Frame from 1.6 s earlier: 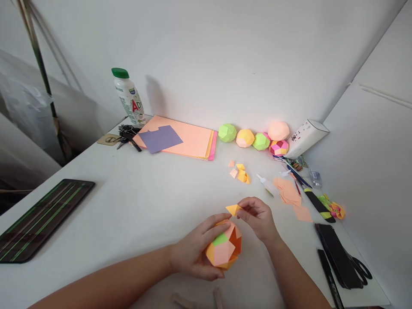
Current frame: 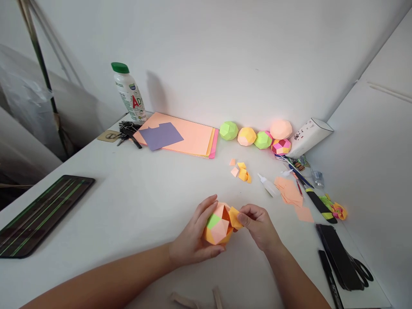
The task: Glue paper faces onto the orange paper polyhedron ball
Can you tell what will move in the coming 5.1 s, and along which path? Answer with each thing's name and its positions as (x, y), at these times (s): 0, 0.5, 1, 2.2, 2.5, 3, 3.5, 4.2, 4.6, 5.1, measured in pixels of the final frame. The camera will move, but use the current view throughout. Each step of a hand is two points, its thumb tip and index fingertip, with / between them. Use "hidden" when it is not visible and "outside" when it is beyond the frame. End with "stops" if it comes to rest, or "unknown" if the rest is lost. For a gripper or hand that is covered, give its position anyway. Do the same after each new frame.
yellow-orange triangular paper face: (235, 218) (235, 219) (234, 221) (230, 227) (229, 228) (229, 229) (228, 231) stops
left hand: (222, 249)/(219, 204) (223, 248)/(219, 204) (224, 246)/(219, 202) (218, 243)/(222, 206) (219, 241)/(222, 207) (219, 241)/(222, 207) (217, 238)/(223, 209) stops
right hand: (238, 214)/(237, 219) (237, 214)/(238, 221) (236, 215)/(237, 223) (233, 221)/(237, 228) (231, 223)/(238, 231) (231, 225)/(238, 232) (231, 225)/(236, 234) (230, 225)/(235, 234) (230, 226)/(236, 235) (228, 230)/(233, 238)

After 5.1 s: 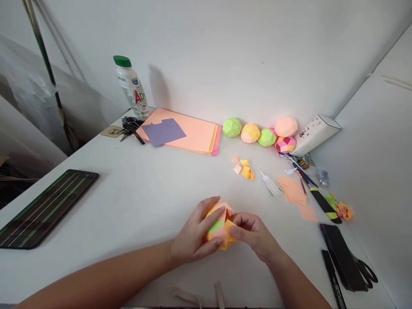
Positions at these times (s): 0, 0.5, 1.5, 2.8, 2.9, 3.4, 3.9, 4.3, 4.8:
multicolored open paper polyhedron ball: (220, 226) (221, 227) (218, 228) (222, 228) (222, 227) (223, 227) (226, 213) (227, 211) (226, 215)
yellow-orange triangular paper face: (229, 230) (230, 230) (227, 230) (231, 228) (230, 226) (232, 227) (236, 219) (225, 223) (215, 220)
left hand: (221, 237)/(227, 209) (219, 237)/(228, 210) (218, 231)/(224, 209) (225, 251)/(226, 208) (226, 249)/(226, 208) (226, 249)/(223, 205) (223, 231)/(217, 195) (221, 238)/(220, 199) (213, 223)/(219, 199)
right hand: (231, 228)/(236, 236) (230, 230)/(232, 235) (226, 230)/(226, 239) (227, 227)/(229, 237) (228, 225)/(230, 235) (228, 233)/(230, 236) (235, 216)/(238, 230) (232, 217)/(228, 233) (242, 256)/(226, 256)

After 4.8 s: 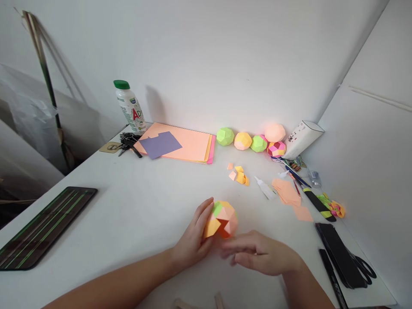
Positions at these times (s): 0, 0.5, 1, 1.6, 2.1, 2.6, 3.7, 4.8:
multicolored open paper polyhedron ball: (222, 220) (223, 224) (223, 224) (224, 224) (224, 224) (225, 224) (225, 229) (224, 229)
yellow-orange triangular paper face: (212, 226) (211, 229) (211, 229) (212, 235) stops
small translucent glue bottle: (265, 189) (264, 187) (271, 200) (242, 241) (243, 239) (242, 244) (240, 246) (242, 237)
left hand: (211, 230)/(215, 204) (204, 225)/(216, 206) (207, 225)/(219, 209) (213, 232)/(223, 214) stops
right hand: (238, 257)/(224, 259) (261, 197)/(265, 185) (266, 203)/(270, 193) (244, 250)/(243, 229) (245, 255)/(247, 227) (242, 268)/(245, 233) (241, 270)/(245, 234) (246, 255)/(246, 228)

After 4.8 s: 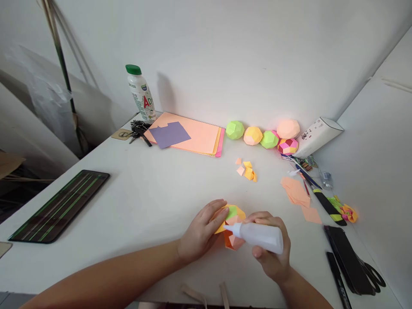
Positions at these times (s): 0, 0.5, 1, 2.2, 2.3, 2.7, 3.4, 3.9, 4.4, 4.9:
multicolored open paper polyhedron ball: (232, 224) (235, 226) (235, 224) (238, 222) (238, 225) (229, 228) (225, 216) (227, 221) (227, 232) (229, 232)
yellow-orange triangular paper face: (221, 228) (222, 223) (224, 219) (249, 222) (251, 227) (238, 241) (231, 227) (228, 235) (223, 254) (226, 258)
small translucent glue bottle: (257, 236) (279, 196) (273, 185) (276, 192) stops
small yellow paper piece: hidden hidden hidden hidden hidden hidden hidden (260, 178) (239, 203) (237, 201)
left hand: (221, 224)/(232, 210) (215, 219)/(229, 205) (219, 223)/(229, 204) (227, 228)/(235, 205) (229, 235)/(236, 206) (221, 216)/(236, 206) (221, 202)/(235, 204) (220, 207)/(238, 211) (219, 222)/(240, 220) (221, 230)/(243, 215)
right hand: (257, 253)/(257, 225) (278, 201)/(280, 193) (270, 190)/(277, 197) (248, 205)/(237, 203) (245, 207)/(236, 204) (246, 213)/(235, 203) (249, 188)/(251, 177) (256, 193)/(259, 180) (244, 209)/(239, 205) (237, 213)/(235, 207)

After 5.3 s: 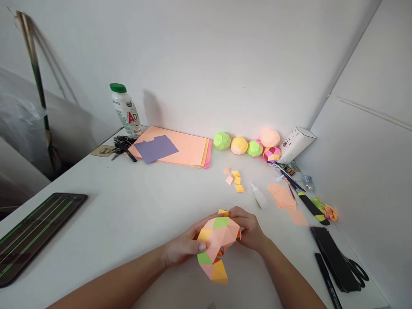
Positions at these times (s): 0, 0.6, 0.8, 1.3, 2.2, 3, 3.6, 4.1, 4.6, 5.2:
multicolored open paper polyhedron ball: (218, 243) (221, 255) (222, 257) (223, 262) (223, 260) (223, 257) stops
yellow-orange triangular paper face: (220, 272) (220, 290) (220, 293) (220, 297) (220, 294) (222, 290) stops
small translucent glue bottle: (259, 197) (259, 195) (269, 190) (254, 212) (244, 217) (245, 207) (246, 209) (248, 210) (244, 213) (249, 208)
small yellow paper piece: (223, 212) (228, 223) (228, 224) (227, 226) (226, 225) (225, 222) stops
left hand: (208, 247)/(229, 217) (209, 269)/(229, 227) (209, 273)/(229, 228) (212, 286)/(232, 232) (216, 286)/(236, 231) (213, 284)/(231, 229) (213, 278)/(230, 227) (214, 285)/(230, 228) (216, 286)/(233, 231) (215, 284)/(230, 226)
right hand: (227, 225)/(225, 230) (257, 198)/(260, 192) (263, 192)/(268, 188) (250, 217)/(251, 210) (239, 230)/(243, 215) (246, 208)/(249, 201) (248, 215)/(251, 205) (248, 215)/(251, 205) (243, 221)/(248, 208) (250, 209)/(252, 202)

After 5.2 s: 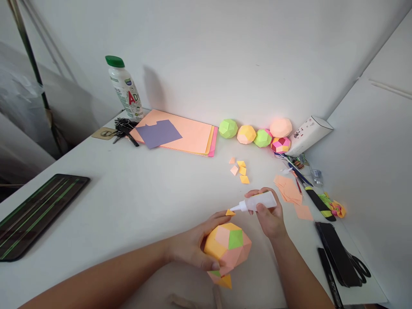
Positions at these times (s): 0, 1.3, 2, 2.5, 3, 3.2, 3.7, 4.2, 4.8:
multicolored open paper polyhedron ball: (228, 248) (226, 241) (226, 235) (225, 234) (225, 232) (223, 229) (223, 229) (220, 226) (220, 231)
yellow-orange triangular paper face: (225, 281) (229, 270) (230, 262) (230, 260) (230, 258) (229, 255) (229, 255) (227, 249) (222, 256)
small translucent glue bottle: (257, 203) (252, 200) (245, 203) (247, 205) (263, 193) (268, 191) (265, 186) (269, 186) (273, 184)
small yellow paper piece: (230, 213) (226, 206) (221, 200) (221, 199) (221, 198) (220, 198) (221, 199) (222, 198) hidden
left hand: (218, 274)/(234, 218) (219, 264)/(228, 208) (225, 261)/(228, 202) (222, 257)/(224, 201) (222, 252)/(224, 201) (221, 243)/(224, 200) (220, 244)/(224, 201) (216, 227)/(228, 208) (211, 223)/(231, 223)
right hand: (257, 202)/(259, 195) (254, 202)/(258, 196) (244, 209)/(253, 205) (246, 210)/(255, 206) (271, 187)/(263, 187) (283, 182)/(264, 187) (262, 188)/(270, 179) (261, 188)/(270, 181) (232, 209)/(231, 203)

